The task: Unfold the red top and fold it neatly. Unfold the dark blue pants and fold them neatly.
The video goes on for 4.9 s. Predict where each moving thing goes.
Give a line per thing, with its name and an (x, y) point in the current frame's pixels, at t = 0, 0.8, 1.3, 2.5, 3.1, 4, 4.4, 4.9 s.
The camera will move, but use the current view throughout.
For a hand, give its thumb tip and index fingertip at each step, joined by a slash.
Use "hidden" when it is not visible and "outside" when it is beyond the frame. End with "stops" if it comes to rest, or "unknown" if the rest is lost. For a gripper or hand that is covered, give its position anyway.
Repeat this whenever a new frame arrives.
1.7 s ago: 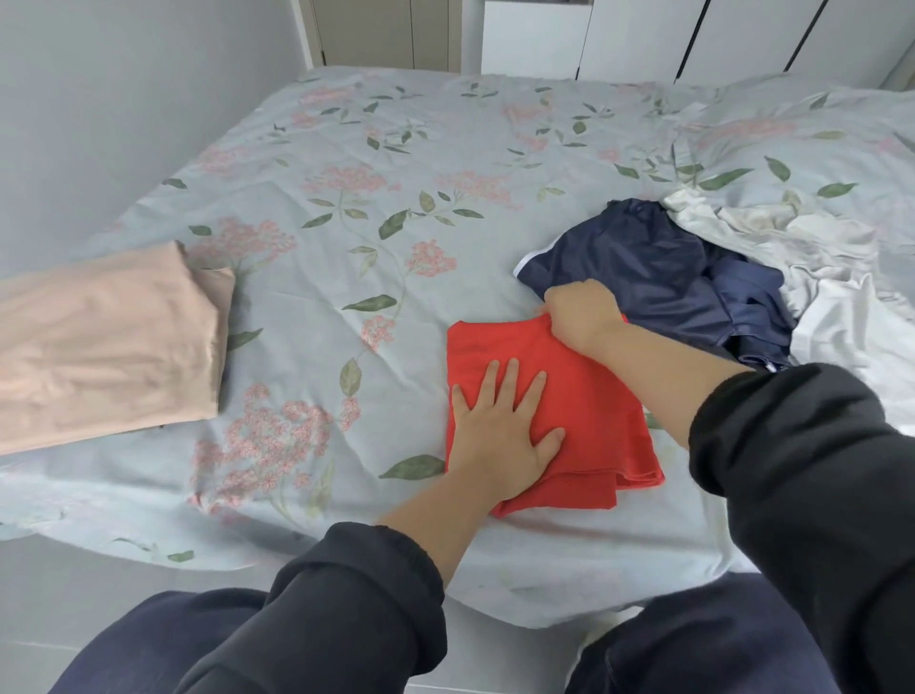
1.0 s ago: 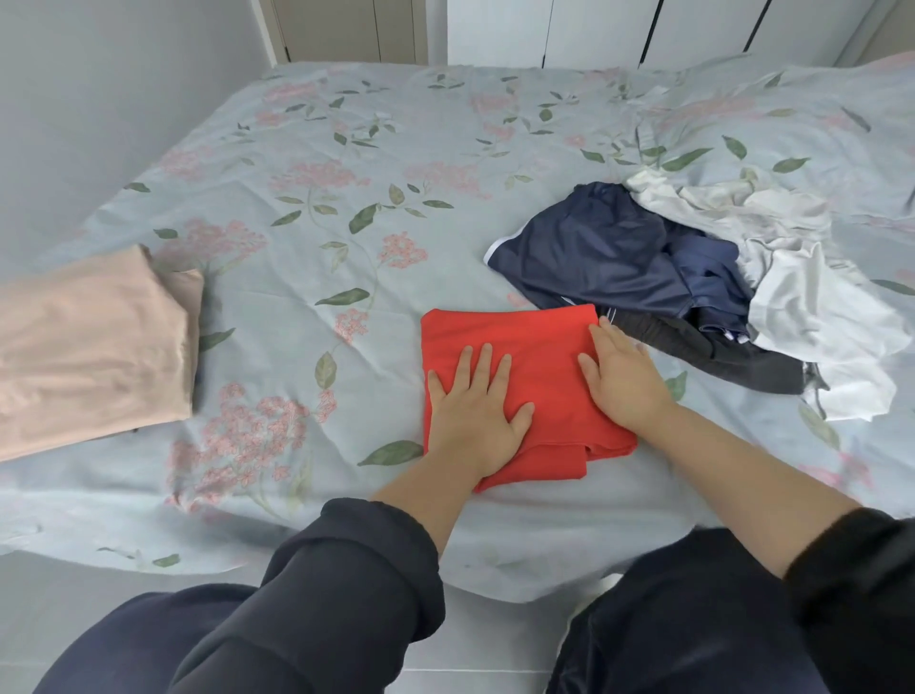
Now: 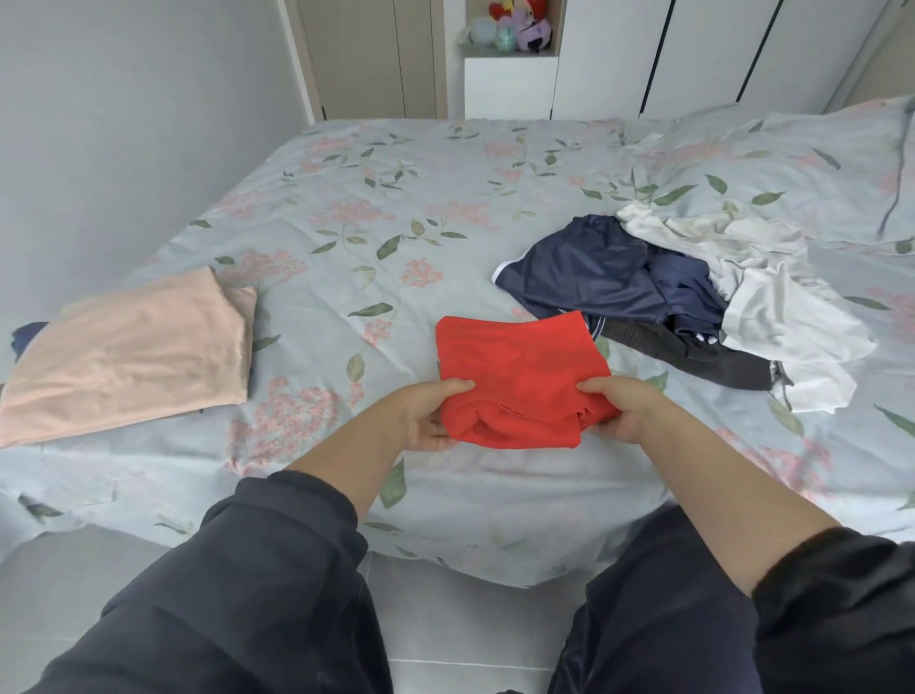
red top: (522, 381) (197, 319) (80, 334) (143, 327) stops
dark blue pants with white stripes: (612, 278) (612, 278) (612, 278) (612, 278) (612, 278) (597, 268) (563, 309) (568, 315)
left hand: (476, 386)/(472, 398) (133, 348)/(143, 337) (17, 322)/outside (472, 317)/(465, 260) (543, 353)/(538, 305) (501, 369)/(486, 333) (493, 360)/(471, 325) (480, 354)/(468, 324)
right hand: (572, 389)/(572, 379) (320, 317)/(288, 288) (159, 336)/(183, 295) (515, 318)/(531, 266) (642, 353)/(667, 301) (614, 274)/(612, 282) (564, 363)/(563, 320) (578, 378)/(561, 374)

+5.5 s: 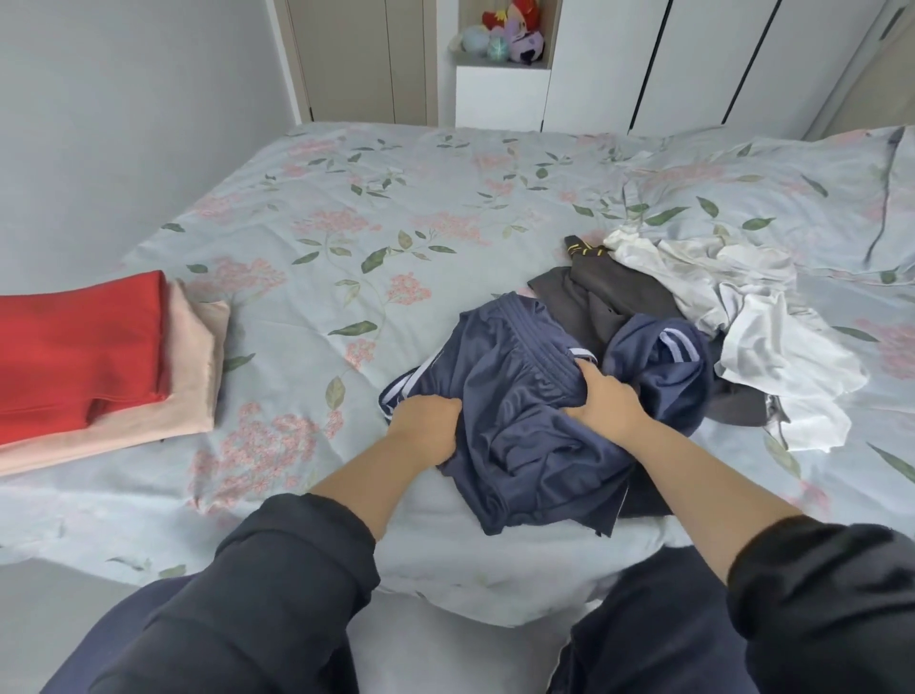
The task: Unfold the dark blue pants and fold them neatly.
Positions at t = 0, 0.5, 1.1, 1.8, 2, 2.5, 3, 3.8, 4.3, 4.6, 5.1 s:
dark blue pants with white stripes: (536, 415) (499, 487) (473, 495) (238, 147) (264, 189) (313, 271) (403, 351) (456, 449) (439, 446) (422, 445) (426, 460)
left hand: (439, 424)/(444, 423) (452, 400)/(421, 363) (421, 410)/(431, 408) unknown
right hand: (556, 409)/(576, 359) (527, 474)/(528, 422) (545, 430)/(558, 413) outside unknown

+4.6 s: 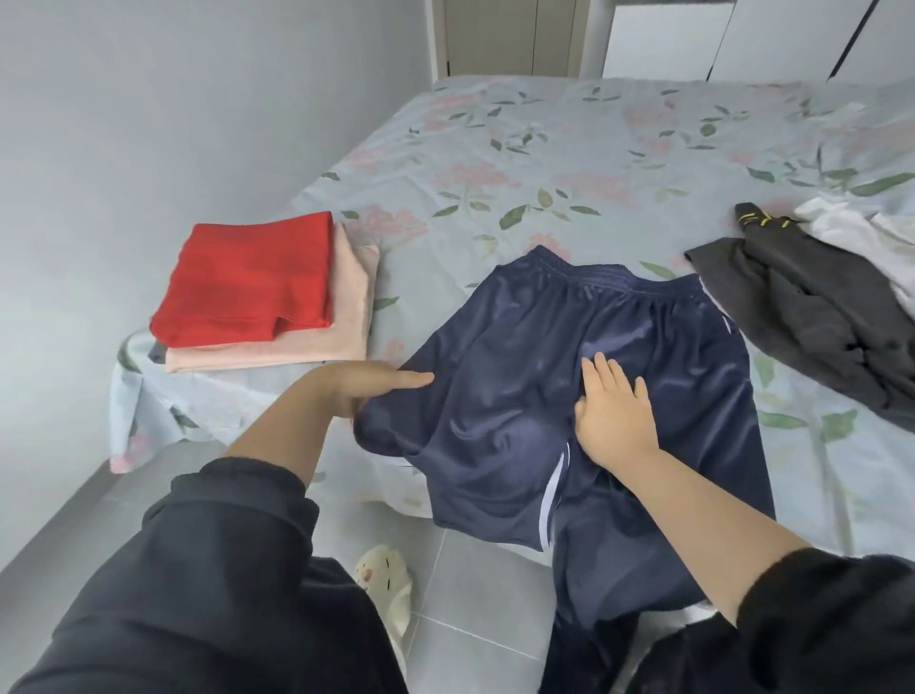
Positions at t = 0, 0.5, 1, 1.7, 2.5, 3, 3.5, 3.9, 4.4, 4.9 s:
dark blue pants with white stripes: (558, 408) (565, 421) (571, 425) (571, 393) (560, 390) (573, 387) (589, 395) (556, 390) (559, 387) (539, 385)
left hand: (441, 375)/(432, 388) (359, 329)/(421, 374) (467, 371)/(461, 352) (456, 238)/(448, 248) (525, 308)/(530, 298) (581, 405)/(592, 393) (613, 438)/(614, 389) (500, 391)/(492, 355) (395, 390)/(380, 398) (370, 384)/(359, 368)
right hand: (584, 394)/(589, 355) (584, 396)/(589, 357) (584, 393)/(589, 357) (706, 231)/(712, 238) (660, 310)/(673, 294) (731, 387)/(716, 411) (750, 418)/(759, 391) (624, 416)/(642, 374) (550, 443)/(522, 439) (539, 437)/(516, 422)

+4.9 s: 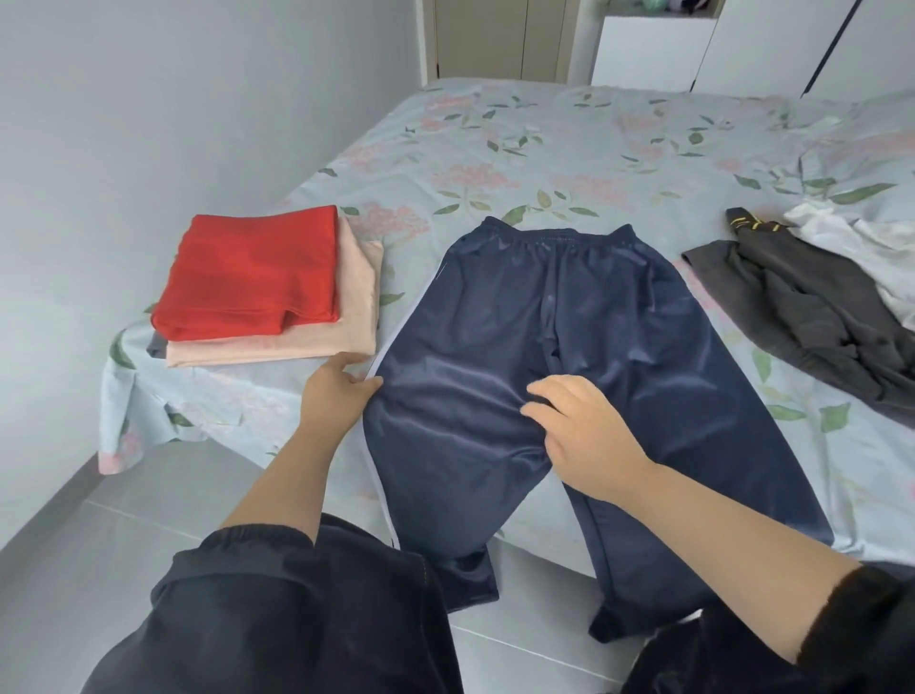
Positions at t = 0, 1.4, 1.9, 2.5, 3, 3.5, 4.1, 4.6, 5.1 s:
dark blue pants with white stripes: (550, 379) (651, 435) (642, 428) (620, 405) (644, 412) (653, 424) (652, 411) (686, 391) (690, 430)
left hand: (380, 378)/(368, 362) (698, 379)/(705, 376) (530, 376)/(526, 343) (516, 350)/(503, 320) (514, 347)/(502, 314) (513, 347)/(502, 315) (513, 347)/(502, 316) (506, 242)/(500, 241) (558, 341)/(570, 331)
right hand: (553, 429)/(530, 415) (720, 388)/(696, 387) (625, 360)/(651, 327) (551, 317)/(551, 278) (662, 297)/(665, 300) (688, 294)/(707, 294) (687, 233)/(669, 261) (660, 261)/(631, 257) (656, 297)/(629, 293)

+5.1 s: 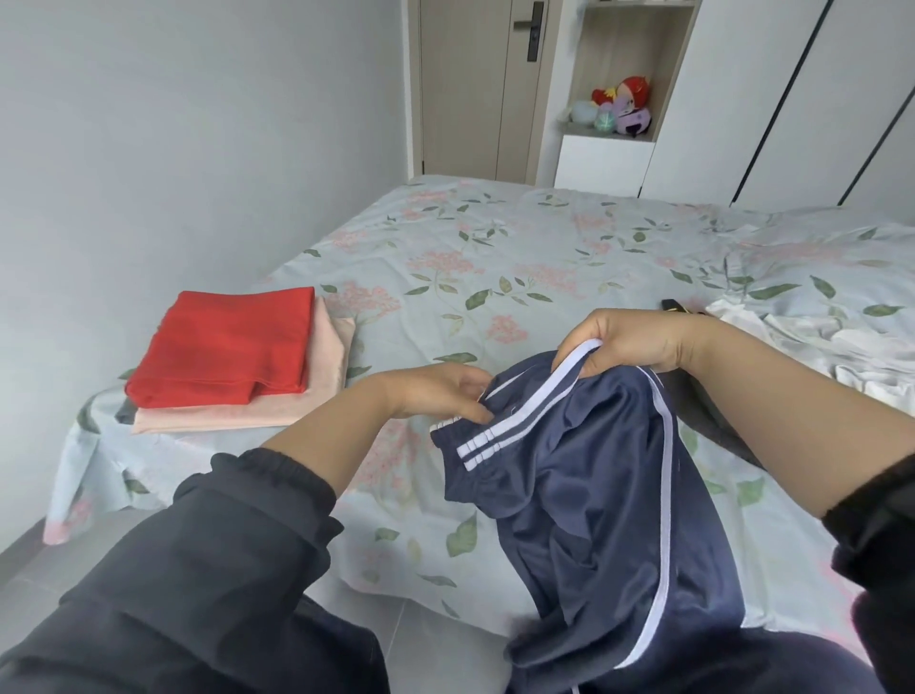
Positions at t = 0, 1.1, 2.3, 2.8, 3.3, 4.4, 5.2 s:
dark blue pants with white stripes: (608, 501) (587, 503) outside (572, 406) (498, 433) (569, 418) (634, 423)
left hand: (495, 418)/(509, 408) (424, 302)/(444, 298) outside (393, 395)/(405, 393) (435, 422)/(439, 395) (720, 482)/(728, 487) (750, 484)/(756, 480)
right hand: (576, 381)/(551, 378) (622, 421)/(608, 412) unknown

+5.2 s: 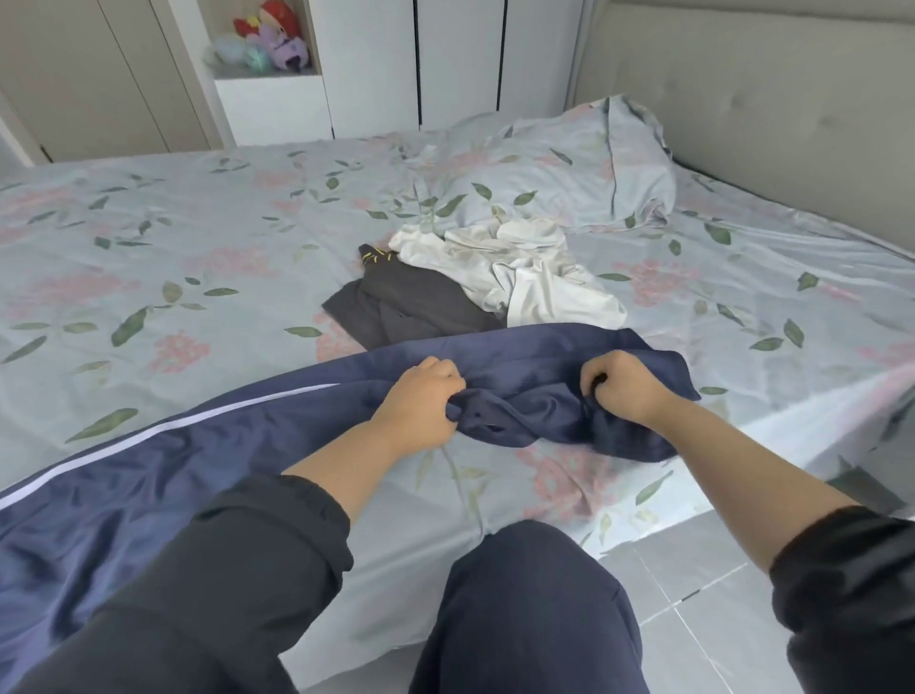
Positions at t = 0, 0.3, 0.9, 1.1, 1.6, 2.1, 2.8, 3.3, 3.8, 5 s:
dark blue pants with white stripes: (329, 408) (396, 440) (440, 410) (448, 410) (400, 436) (409, 398) (438, 404) (438, 392) (419, 393) (312, 419)
left hand: (450, 411)/(454, 403) (467, 368)/(470, 386) (447, 301)/(445, 305) (448, 326)/(462, 289) (444, 403)/(440, 402) (413, 318)/(414, 327) (469, 341)/(464, 314) (419, 310)/(420, 316) (410, 317)/(408, 295) (337, 476)/(319, 461)
right hand: (607, 389)/(583, 402) (605, 356)/(602, 376) (648, 305)/(659, 304) (621, 302)/(641, 280) (503, 425)/(533, 445) (645, 398)/(620, 405) (638, 333)/(662, 336) (633, 307)/(638, 309) (584, 300)/(606, 281) (387, 347)/(386, 349)

